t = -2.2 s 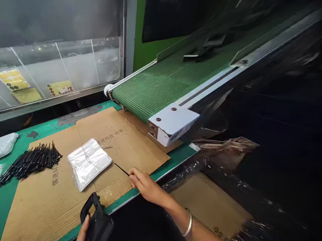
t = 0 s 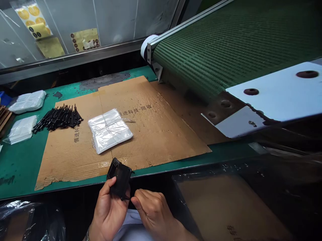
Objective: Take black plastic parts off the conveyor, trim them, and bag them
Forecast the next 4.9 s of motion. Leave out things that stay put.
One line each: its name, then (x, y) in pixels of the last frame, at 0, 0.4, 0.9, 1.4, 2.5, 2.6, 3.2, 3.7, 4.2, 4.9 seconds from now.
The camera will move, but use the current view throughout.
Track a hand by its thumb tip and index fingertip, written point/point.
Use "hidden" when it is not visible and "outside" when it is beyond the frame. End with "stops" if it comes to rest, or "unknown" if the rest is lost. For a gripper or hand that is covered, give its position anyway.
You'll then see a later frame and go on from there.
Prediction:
black plastic part: (120, 179) (120, 179) (121, 181) (119, 185) (122, 189) (122, 189) (131, 204) (131, 222) (127, 218) (127, 191)
thin black trimming tool: (129, 199) (134, 200) (130, 201) (137, 179) (132, 219) (140, 209) (140, 178) (139, 197) (139, 220) (139, 202)
left hand: (117, 178)/(117, 175) (116, 179)/(117, 175) (117, 180)/(119, 179) (118, 186)/(116, 184) (122, 186)/(119, 189) (122, 186)/(119, 188) (130, 199)/(129, 180) (125, 213)/(125, 196) (121, 206)/(121, 192) (121, 192)/(118, 168)
right hand: (134, 198)/(136, 209) (139, 192)/(140, 210) (135, 195)/(136, 211) (140, 182)/(142, 197) (140, 212)/(146, 218) (145, 208)/(146, 214) (145, 180)/(144, 193) (144, 196)/(146, 208) (147, 222)/(149, 230) (145, 194)/(147, 203)

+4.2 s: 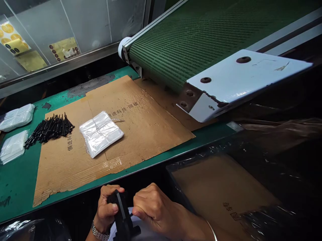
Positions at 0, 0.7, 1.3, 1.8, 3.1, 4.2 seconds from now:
black plastic part: (123, 216) (119, 196) (110, 191) (117, 204) (117, 201) (123, 216)
thin black trimming tool: (131, 214) (130, 197) (129, 186) (124, 179) (128, 189) (126, 177)
left hand: (116, 205)/(116, 191) (114, 191)/(110, 168) (108, 177)/(108, 173) (118, 186)/(117, 183) (115, 182)/(112, 177) (116, 192)/(123, 177)
right hand: (135, 214)/(143, 221) (134, 188)/(140, 197) (133, 181)/(138, 197) (126, 184)/(133, 198) (132, 185)/(143, 202) (131, 174)/(134, 186)

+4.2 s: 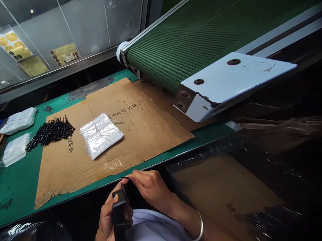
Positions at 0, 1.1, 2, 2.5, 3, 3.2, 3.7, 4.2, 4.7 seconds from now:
black plastic part: (121, 213) (91, 187) (91, 168) (91, 168) (91, 168) (91, 168) (91, 168) (91, 168) (106, 159)
thin black trimming tool: (125, 177) (143, 144) stops
clear plastic bag: hidden hidden (101, 134) (95, 134) (100, 174) (103, 184) (113, 168) (117, 168) (102, 171)
left hand: (116, 193)/(122, 178) (114, 187)/(114, 180) (113, 184)/(118, 178) (100, 173)/(103, 166) (94, 161)/(99, 164) (93, 166)/(97, 170) (110, 183)/(110, 182) (101, 174)/(97, 171) (84, 178)/(87, 171)
right hand: (130, 175)/(133, 187) (109, 209)/(103, 191) (94, 148)/(96, 146) (88, 125)/(89, 128) (88, 147)/(91, 159) (102, 175)/(107, 175) (107, 191)/(124, 189) (127, 152)/(135, 159) (112, 171)/(112, 166)

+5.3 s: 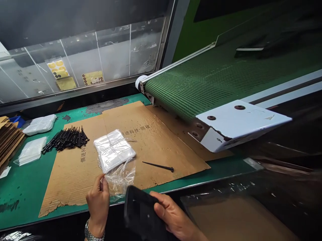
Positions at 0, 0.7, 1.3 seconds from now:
black plastic part: (143, 214) (127, 188) (133, 186)
clear plastic bag: (120, 179) (122, 178) (131, 184)
left hand: (103, 180)/(104, 175) (121, 189)/(124, 181) (154, 217)/(159, 202)
right hand: (153, 202)/(148, 211) (134, 200)/(129, 193) (143, 188)/(144, 173)

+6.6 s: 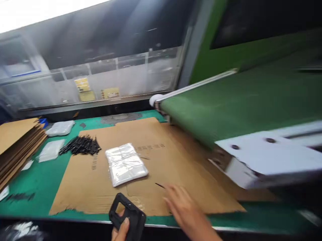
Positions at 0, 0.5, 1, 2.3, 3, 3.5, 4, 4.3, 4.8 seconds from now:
thin black trimming tool: (162, 187) (146, 200) (127, 216) (141, 214) (167, 216) (158, 215) (154, 202) (152, 218) (152, 214)
black plastic part: hidden hidden (110, 211) (123, 205) (145, 208) (140, 210) (138, 218) (137, 224) (138, 227)

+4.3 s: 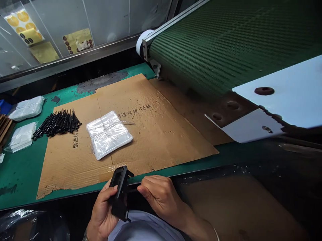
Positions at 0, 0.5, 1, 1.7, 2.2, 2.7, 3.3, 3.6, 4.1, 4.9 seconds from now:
thin black trimming tool: (134, 189) (134, 184) (130, 217) (134, 183) (133, 187) (135, 197) (134, 198) (139, 223) (134, 209) (142, 211)
black plastic part: (121, 193) (121, 196) (118, 196) (121, 199) (126, 219) (126, 217) (124, 219) (123, 221) (125, 225) (137, 187)
left hand: (120, 187)/(117, 183) (123, 187)/(122, 176) (121, 186)/(120, 180) (118, 187)/(115, 174) (116, 206)/(119, 191) (116, 203)/(120, 188) (116, 206)/(119, 191) (114, 209)/(116, 192) (116, 212)/(121, 196) (111, 177)/(115, 164)
right hand: (140, 187)/(148, 201) (135, 190)/(142, 203) (138, 208)/(148, 214) (139, 178)/(143, 193) (139, 185)/(147, 203) (141, 193)/(150, 209) (140, 193)/(150, 211) (144, 214)/(157, 225) (141, 209)/(151, 221) (138, 209)/(141, 203)

